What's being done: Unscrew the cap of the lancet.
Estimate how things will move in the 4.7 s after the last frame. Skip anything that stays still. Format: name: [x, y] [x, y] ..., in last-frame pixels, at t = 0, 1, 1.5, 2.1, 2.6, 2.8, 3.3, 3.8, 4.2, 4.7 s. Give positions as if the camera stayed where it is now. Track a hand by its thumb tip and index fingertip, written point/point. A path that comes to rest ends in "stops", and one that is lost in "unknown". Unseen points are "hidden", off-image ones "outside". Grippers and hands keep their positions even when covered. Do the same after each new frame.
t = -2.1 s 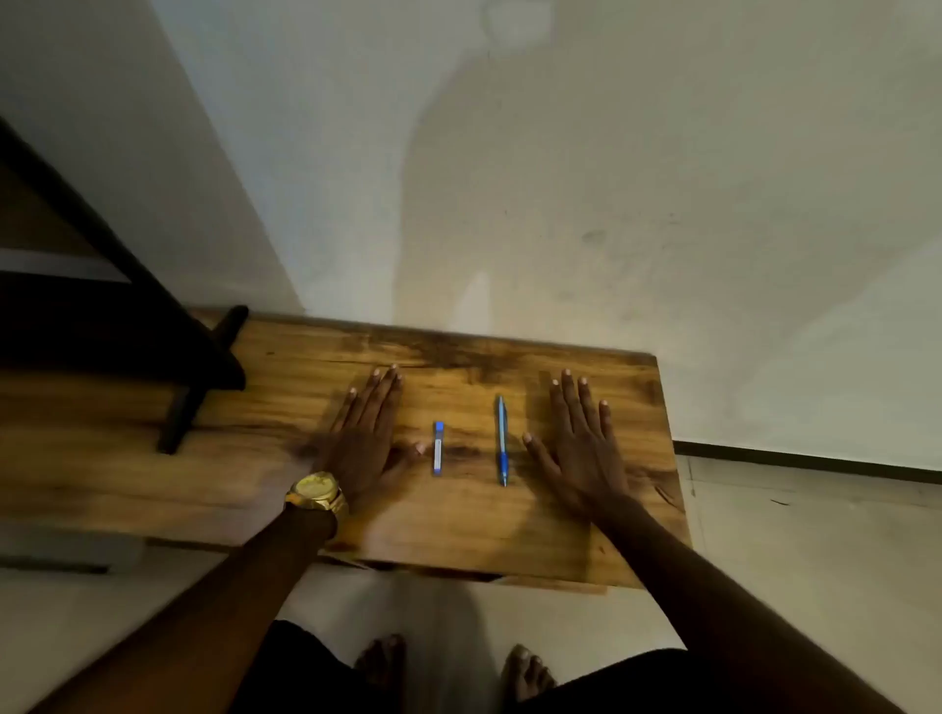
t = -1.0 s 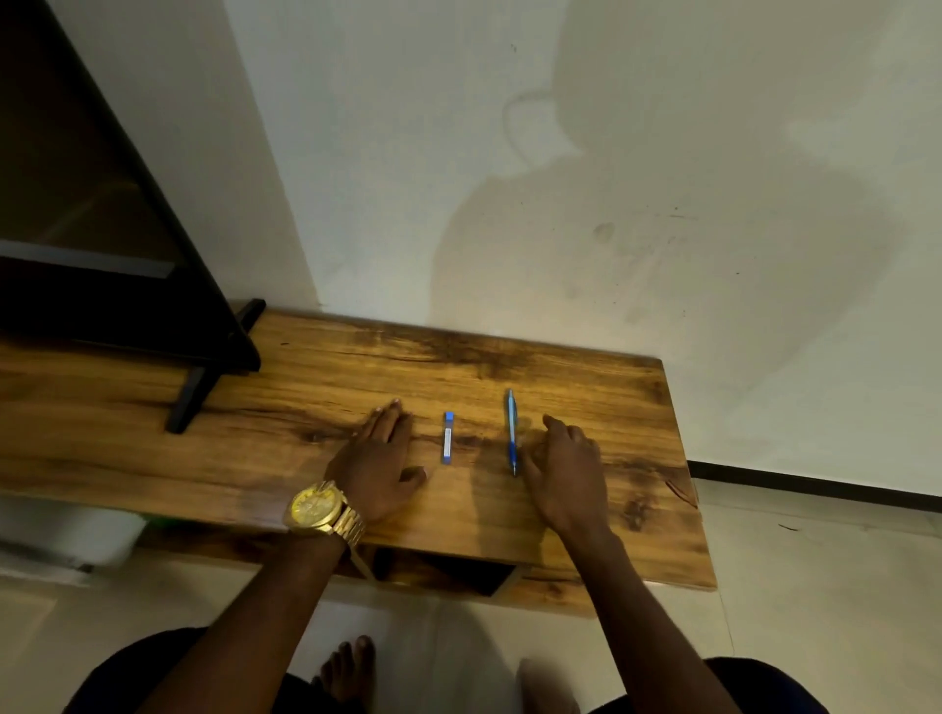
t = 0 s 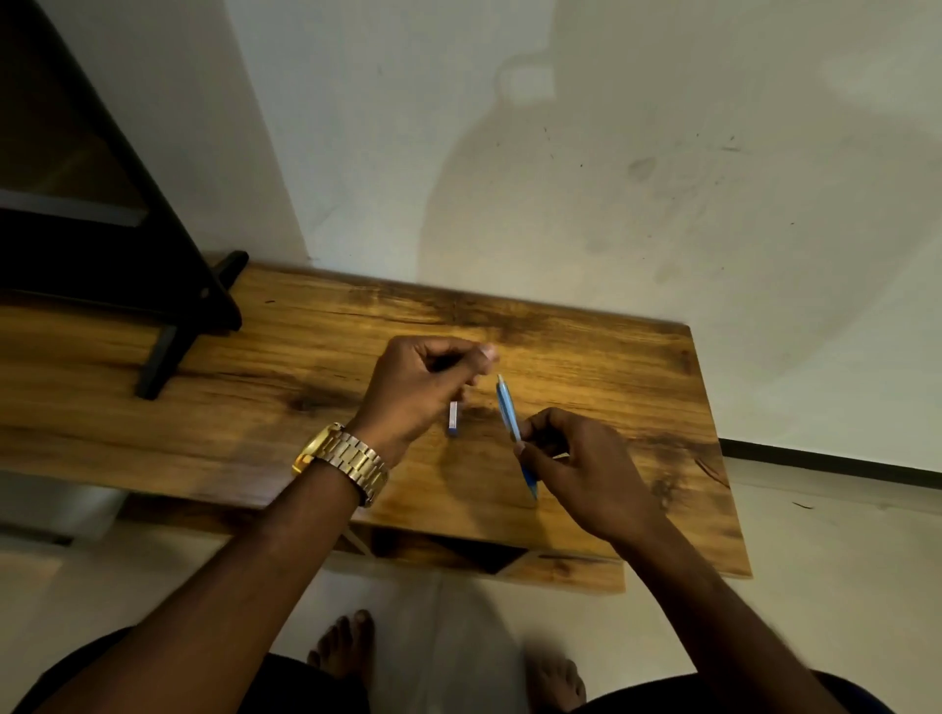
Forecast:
blue mechanical pencil (pen-shaped device): [517, 436] [514, 428] [514, 430] [535, 417] [532, 425] [514, 447] stops
small clear refill tube with white label: [453, 417] [453, 417] [453, 417] [453, 417] [451, 403] [491, 383] [516, 416] [510, 416] [549, 401] [528, 388]
small blue tube cap: [455, 384] [455, 384] [455, 384] [455, 384] [463, 387] [500, 369] [519, 383] hidden hidden hidden
left hand: [481, 350]/[483, 352] [489, 368]/[487, 363] [410, 344]/[401, 345] [429, 348]/[405, 360] [457, 404]/[434, 392] [496, 393]/[475, 393] [511, 381]/[511, 374] [461, 340]/[460, 337] [448, 387]/[443, 384] [411, 344]/[505, 347]
right hand: [520, 446]/[517, 444] [515, 434]/[513, 430] [514, 436]/[514, 432] [536, 415]/[541, 409] [525, 425]/[540, 424] [525, 386]/[525, 393] [517, 396]/[502, 405] [516, 403]/[504, 415] [553, 384]/[539, 374] [517, 390]/[522, 364]

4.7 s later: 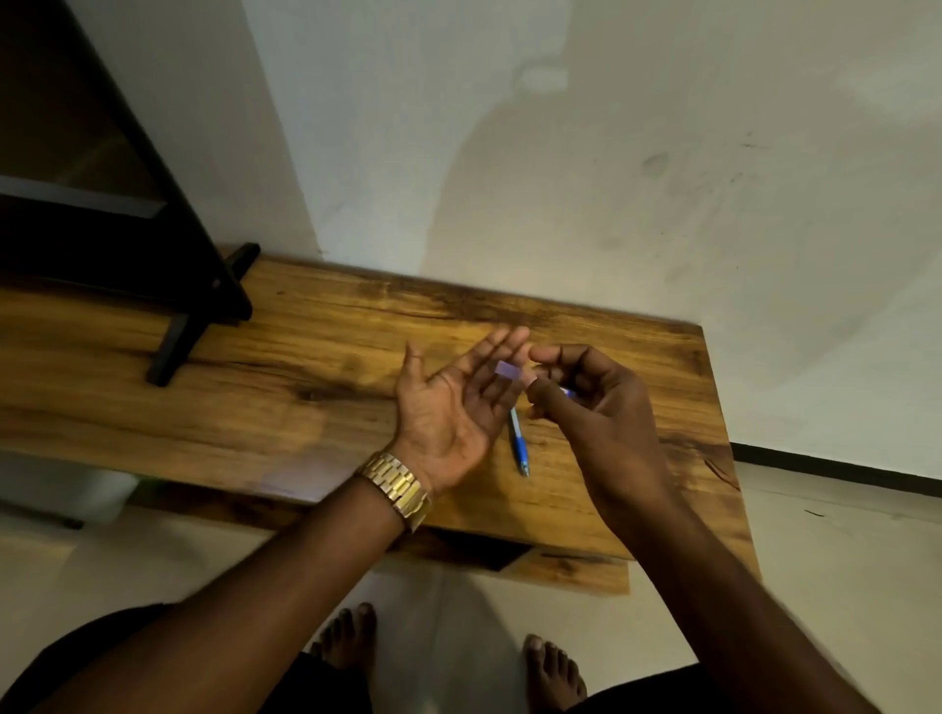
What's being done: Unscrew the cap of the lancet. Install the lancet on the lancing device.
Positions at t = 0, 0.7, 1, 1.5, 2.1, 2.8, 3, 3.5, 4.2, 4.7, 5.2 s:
blue mechanical pencil (pen-shaped device): [518, 431] [518, 431] [518, 431] [518, 431] [518, 431] [518, 431] [518, 431] [518, 431] [509, 428] [505, 405] [529, 394]
small clear refill tube with white label: [536, 381] [512, 382] [513, 382] [589, 336] [553, 405] hidden hidden hidden hidden hidden [567, 415]
thin dark pencil lead: hidden hidden hidden hidden hidden hidden hidden [521, 359] [464, 326] [458, 324] [492, 332]
left hand: [418, 337]/[514, 341] [448, 353]/[536, 345] [447, 351]/[528, 339] [421, 347]/[509, 332] [374, 324]/[476, 316] [443, 338]/[539, 369] [449, 337]/[536, 367] [516, 374]/[511, 366] [454, 323]/[452, 328] [442, 316]/[445, 320] [474, 318]/[478, 321]
right hand: [525, 383]/[530, 358] [518, 379]/[534, 336] [517, 379]/[530, 342] [604, 331]/[623, 322] [551, 402]/[560, 400] [508, 426]/[496, 407] [508, 421]/[502, 409] [526, 367]/[527, 372] [510, 418]/[524, 403] [515, 401]/[514, 390] [530, 397]/[533, 387]

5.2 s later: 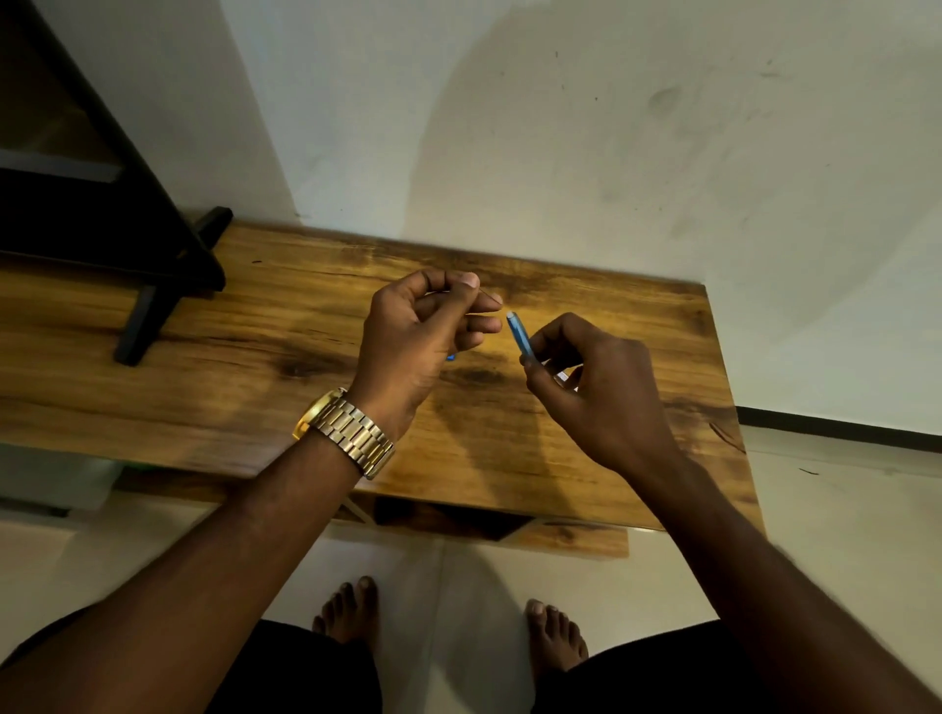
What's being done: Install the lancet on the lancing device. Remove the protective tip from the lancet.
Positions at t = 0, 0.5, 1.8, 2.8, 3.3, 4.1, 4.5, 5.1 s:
blue mechanical pencil (pen-shaped device): [531, 359] [542, 361] [544, 363] [541, 362] [561, 337] [577, 331] [545, 353] [537, 356]
thin dark pencil lead: [489, 294] [498, 306] [499, 319] hidden hidden hidden hidden hidden
left hand: [469, 280]/[473, 283] [479, 286]/[483, 288] [486, 292]/[487, 296] [514, 326]/[517, 305] [424, 308]/[424, 289] [433, 326]/[432, 327] [490, 294]/[489, 271] [491, 293]/[498, 286]
right hand: [530, 364]/[533, 353] [538, 366]/[538, 352] [542, 369]/[542, 354] [535, 363]/[536, 349] [550, 336]/[555, 326] [559, 334]/[564, 324] [529, 356]/[535, 345] [529, 356]/[528, 344]

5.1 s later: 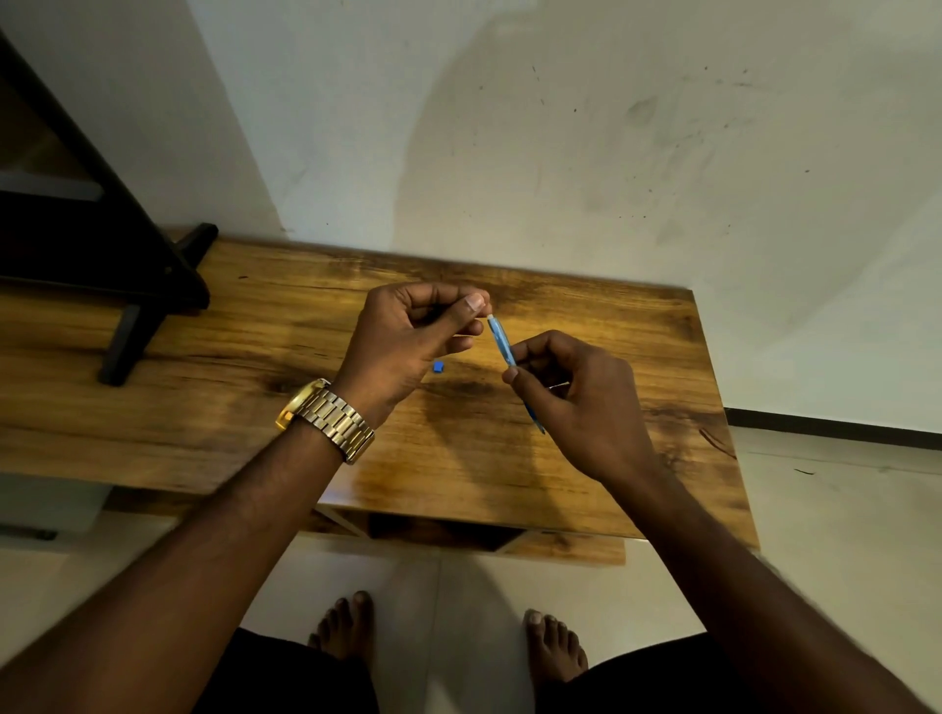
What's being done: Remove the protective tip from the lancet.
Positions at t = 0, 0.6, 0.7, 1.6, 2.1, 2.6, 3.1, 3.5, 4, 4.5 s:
blue mechanical pencil (pen-shaped device): [515, 372] [520, 367] [519, 366] [519, 364] [524, 360] [542, 343] [545, 342] [520, 351] [520, 360] [510, 374]
tiny white eraser plug: [487, 314] hidden hidden hidden [486, 320] [515, 290] [519, 292] hidden hidden hidden
left hand: [474, 305]/[481, 298] [477, 316]/[482, 309] [476, 316]/[481, 308] [476, 328]/[480, 314] [469, 325]/[480, 303] [410, 376]/[390, 359] [400, 352]/[404, 338] [463, 298]/[465, 280] [475, 314]/[474, 295] [475, 332]/[481, 315]
right hand: [514, 368]/[513, 356] [521, 364]/[518, 353] [522, 364]/[516, 351] [524, 366]/[513, 352] [531, 361]/[520, 346] [550, 341]/[538, 334] [552, 342]/[541, 334] [526, 358]/[519, 345] [523, 363]/[516, 350] [511, 376]/[509, 364]

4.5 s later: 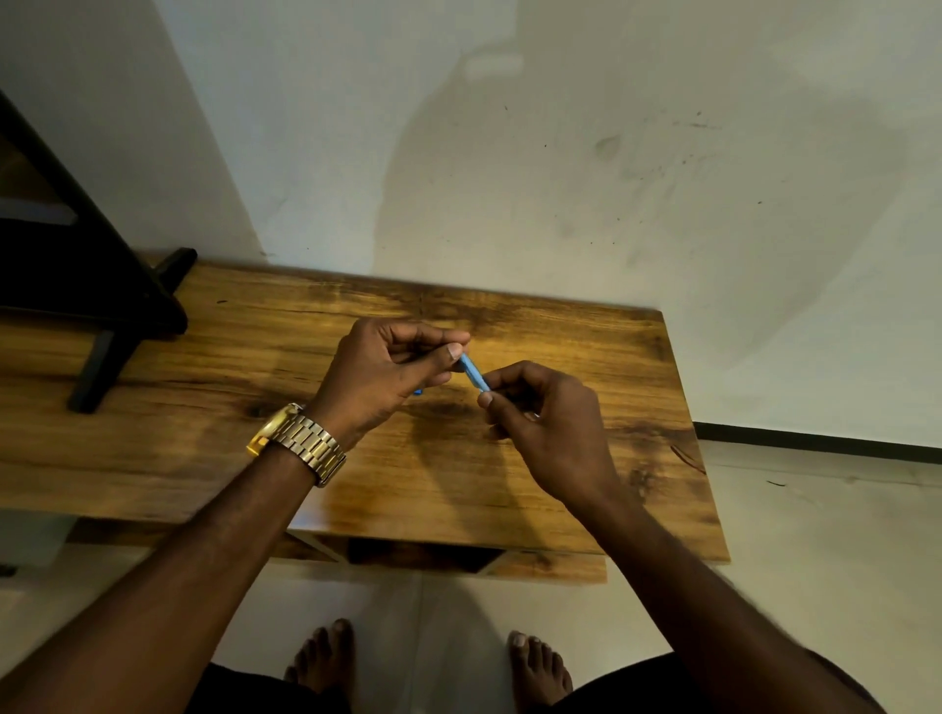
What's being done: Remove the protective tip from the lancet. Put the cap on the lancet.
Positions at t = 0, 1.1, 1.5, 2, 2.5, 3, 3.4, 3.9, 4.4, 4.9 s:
blue mechanical pencil (pen-shaped device): [489, 395] [483, 431] stops
small clear refill tube with white label: [531, 408] [531, 408] [525, 402] [516, 354] [495, 365] [499, 375] [499, 388] [552, 355] [543, 395] [543, 397]
small blue tube cap: [418, 392] [418, 392] [416, 385] [452, 315] [473, 335] [468, 369] [473, 386] [539, 339] [528, 375] [527, 376]
left hand: [454, 355]/[460, 338] [416, 392]/[420, 369] [418, 383]/[419, 377] [449, 324]/[450, 319] [463, 344]/[467, 336] [463, 374]/[462, 365] [463, 393]/[462, 386] [441, 383]/[436, 378] [433, 400]/[425, 391] [429, 392]/[425, 367]
right hand: [489, 397]/[487, 385] [527, 368]/[542, 364] [530, 401]/[534, 391] [519, 362]/[525, 353] [499, 376]/[505, 366] [506, 379]/[510, 368] [504, 390]/[506, 380] [554, 355]/[562, 359] [548, 372]/[551, 374] [469, 413]/[491, 402]

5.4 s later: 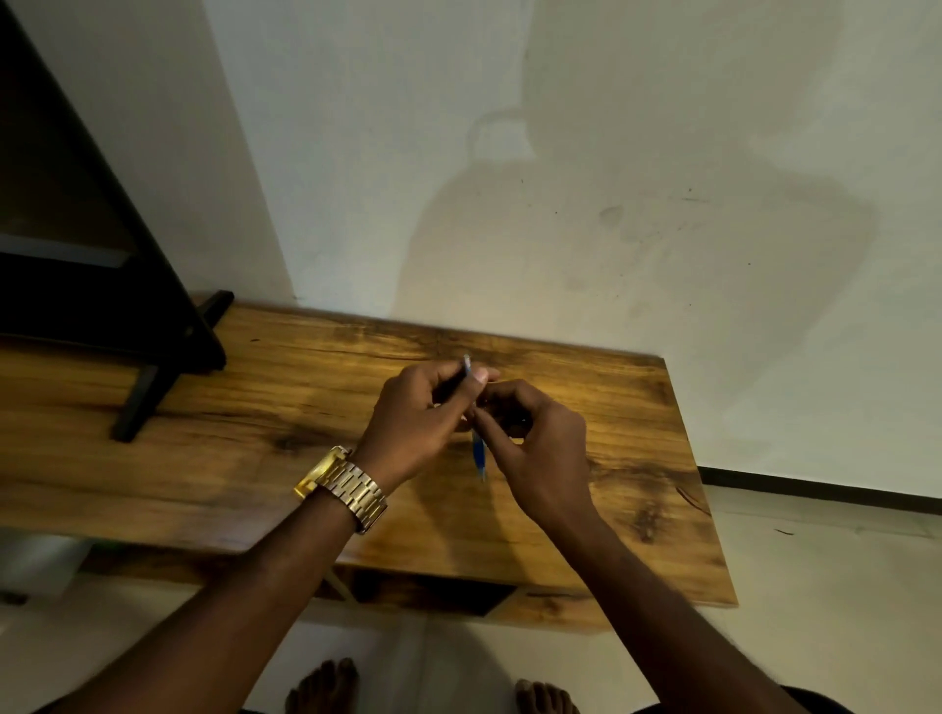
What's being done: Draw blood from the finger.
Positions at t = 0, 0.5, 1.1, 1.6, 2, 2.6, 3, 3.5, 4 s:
blue mechanical pencil (pen-shaped device): [474, 417] [401, 351] [412, 388] [397, 376] [399, 393] [397, 380] [394, 384] [400, 378] [407, 385]
small translucent pencil end cap: [467, 361] [343, 304] [364, 346] [333, 329] [339, 344] [334, 327] [333, 330] [342, 326] [355, 331]
left hand: [479, 372]/[494, 376] [332, 300]/[388, 353] [358, 331]/[377, 381] [329, 311]/[355, 367] [338, 328]/[354, 383] [336, 314]/[357, 373] [335, 316]/[359, 377] [341, 306]/[363, 370] [358, 307]/[371, 372]
right hand: [475, 410]/[478, 392] [450, 496]/[459, 430] stops

